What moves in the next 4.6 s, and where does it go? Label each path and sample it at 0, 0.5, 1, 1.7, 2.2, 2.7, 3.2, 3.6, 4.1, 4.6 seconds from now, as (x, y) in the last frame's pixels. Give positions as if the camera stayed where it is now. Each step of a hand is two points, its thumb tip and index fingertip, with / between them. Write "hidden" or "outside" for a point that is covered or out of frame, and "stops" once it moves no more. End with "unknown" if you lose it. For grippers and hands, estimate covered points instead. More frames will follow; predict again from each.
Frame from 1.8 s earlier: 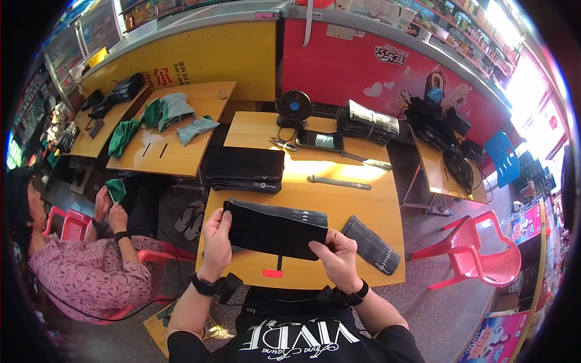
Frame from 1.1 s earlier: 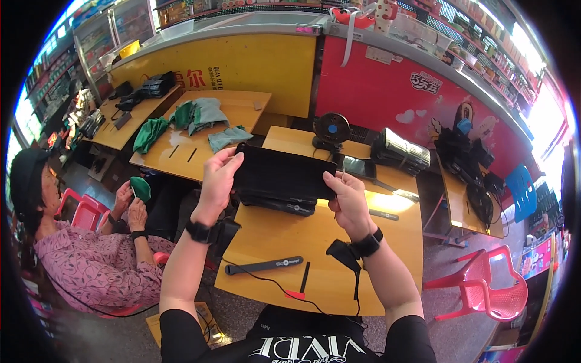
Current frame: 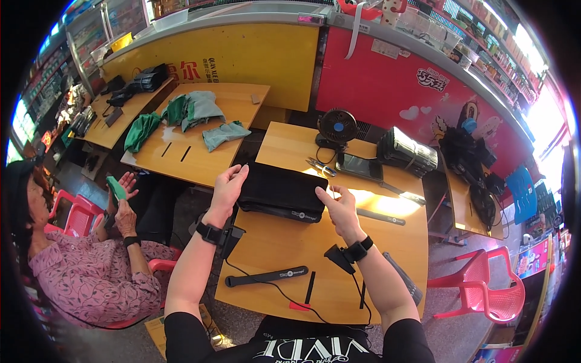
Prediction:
black sheet of joined straps: (282, 189) (280, 178) (286, 156) stops
grey sheet of joined straps with white logos: (405, 280) (405, 280) (405, 280) (405, 280) (406, 289) (350, 297) (347, 289) (348, 288) (349, 299) (344, 288)
stack of black strap sheets: (281, 208) (279, 194) (287, 170) (283, 167) stops
left hand: (247, 169)/(243, 165) (252, 173)/(252, 173) (245, 156)/(243, 159) (341, 275)/(344, 265) (381, 270)/(384, 267) (302, 288)/(304, 276) (301, 285)/(300, 270) (299, 284)/(299, 266) (298, 295)/(299, 277) (297, 284)/(296, 267)
right hand: (319, 188)/(329, 190) (309, 190)/(312, 197) (323, 184)/(323, 185) (421, 302)/(419, 301) (415, 298)/(420, 288) (373, 298)/(378, 291) (371, 294)/(374, 288) (371, 295)/(375, 286) (373, 304)/(376, 295) (368, 294)/(372, 287)

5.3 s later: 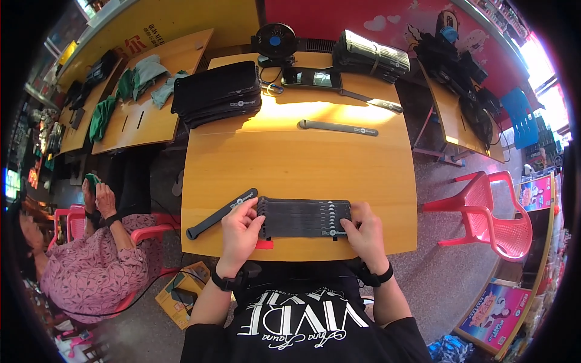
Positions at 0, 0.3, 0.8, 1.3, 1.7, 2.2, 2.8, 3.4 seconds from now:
left hand: (262, 218)/(258, 200) (262, 221)/(258, 203) (260, 226)/(263, 214) (260, 226)/(262, 215) (262, 221)/(264, 213) (257, 210)/(252, 199) (264, 211)/(268, 206) (265, 216)/(269, 208)

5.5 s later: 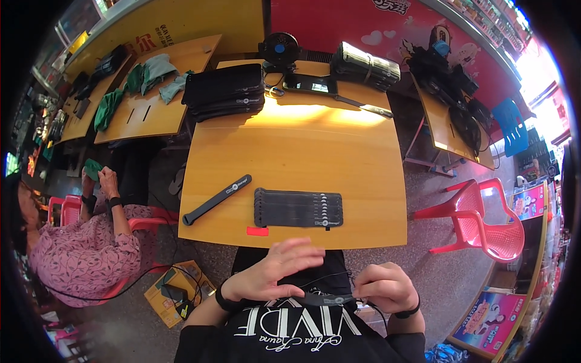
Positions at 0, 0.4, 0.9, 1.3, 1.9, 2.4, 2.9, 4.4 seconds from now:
single grey strap with white logo: (322, 299) (304, 249) (296, 230) stops
left hand: (305, 288)/(317, 261) (268, 252)/(272, 252) (256, 231)/(257, 231) (258, 230)/(258, 231) (260, 228)/(259, 231) stops
right hand: (361, 291)/(359, 292) (356, 254)/(357, 250) (344, 233)/(345, 230) (344, 230)/(347, 227) stops

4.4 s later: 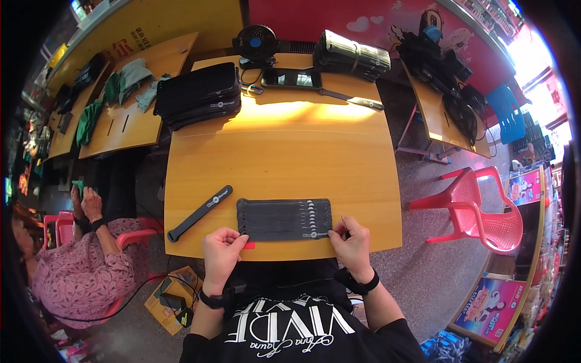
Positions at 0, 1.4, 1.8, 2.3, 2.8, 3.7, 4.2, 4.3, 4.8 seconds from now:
grey sheet of joined straps with white logos: (284, 219) (285, 213) (321, 221) (261, 196) (186, 87) (193, 93) (197, 92) stops
left hand: (245, 235)/(242, 239) (255, 206)/(244, 212) (320, 220)/(304, 224) (201, 184)/(200, 188) (149, 85)/(150, 90) (160, 92)/(161, 95) (162, 90)/(162, 95) (162, 92)/(162, 96) (161, 85)/(163, 91)
right hand: (332, 230)/(337, 232) (331, 209)/(335, 208) (331, 209)/(332, 208) (336, 189)/(330, 184) (226, 67)/(227, 69) (228, 73)/(230, 74) (235, 75)/(238, 75) (236, 77)/(240, 78) (236, 78)/(240, 80)

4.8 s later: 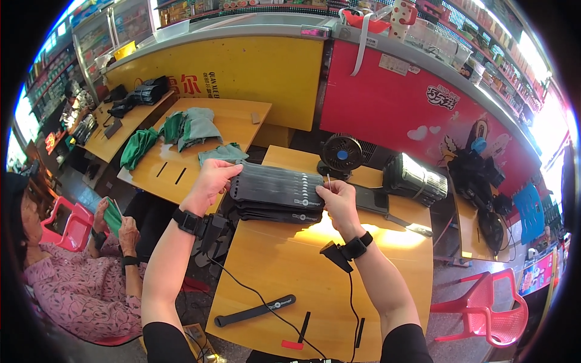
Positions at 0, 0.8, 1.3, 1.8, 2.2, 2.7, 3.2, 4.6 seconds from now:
grey sheet of joined straps with white logos: (277, 187) (288, 189) (279, 188) (280, 185) (282, 185) (280, 183) (197, 116) (282, 184)
left hand: (241, 165)/(240, 171) (273, 193)/(268, 170) (284, 206)/(287, 184) (282, 199)/(286, 181) (289, 200)/(294, 180) (286, 190)/(287, 176) (195, 120)/(197, 121) (241, 166)/(243, 169)
right hand: (317, 186)/(320, 188) (322, 184)/(328, 185) (328, 179)/(329, 181) (330, 179)/(329, 180) (319, 196)/(325, 184) (322, 189)/(323, 184) (316, 194)/(317, 189) (319, 176)/(315, 174)

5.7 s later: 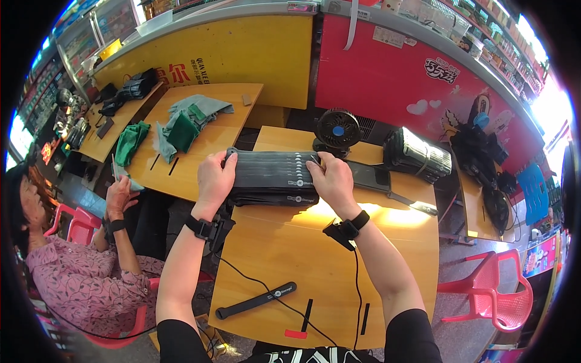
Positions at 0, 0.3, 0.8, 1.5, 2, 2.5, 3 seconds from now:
dark grey strap bundle with white logo: (256, 300) (256, 300) (256, 300) (256, 300) (256, 300) (260, 296) (265, 293)
grey strap bundle with white logo: (413, 203) (413, 203) (413, 203) (413, 203) (413, 203) (405, 204) (402, 214)
left hand: (235, 154)/(232, 156) (231, 153)/(230, 157) (235, 154)/(227, 141) (264, 174)/(263, 155) (257, 174)/(252, 147) (270, 313)/(266, 288) (279, 303)/(277, 295)
right hand: (310, 164)/(317, 159) (309, 165)/(318, 156) (310, 165)/(318, 152) (303, 176)/(303, 160) (335, 190)/(332, 171) (409, 212)/(406, 205) (384, 292)/(377, 285)

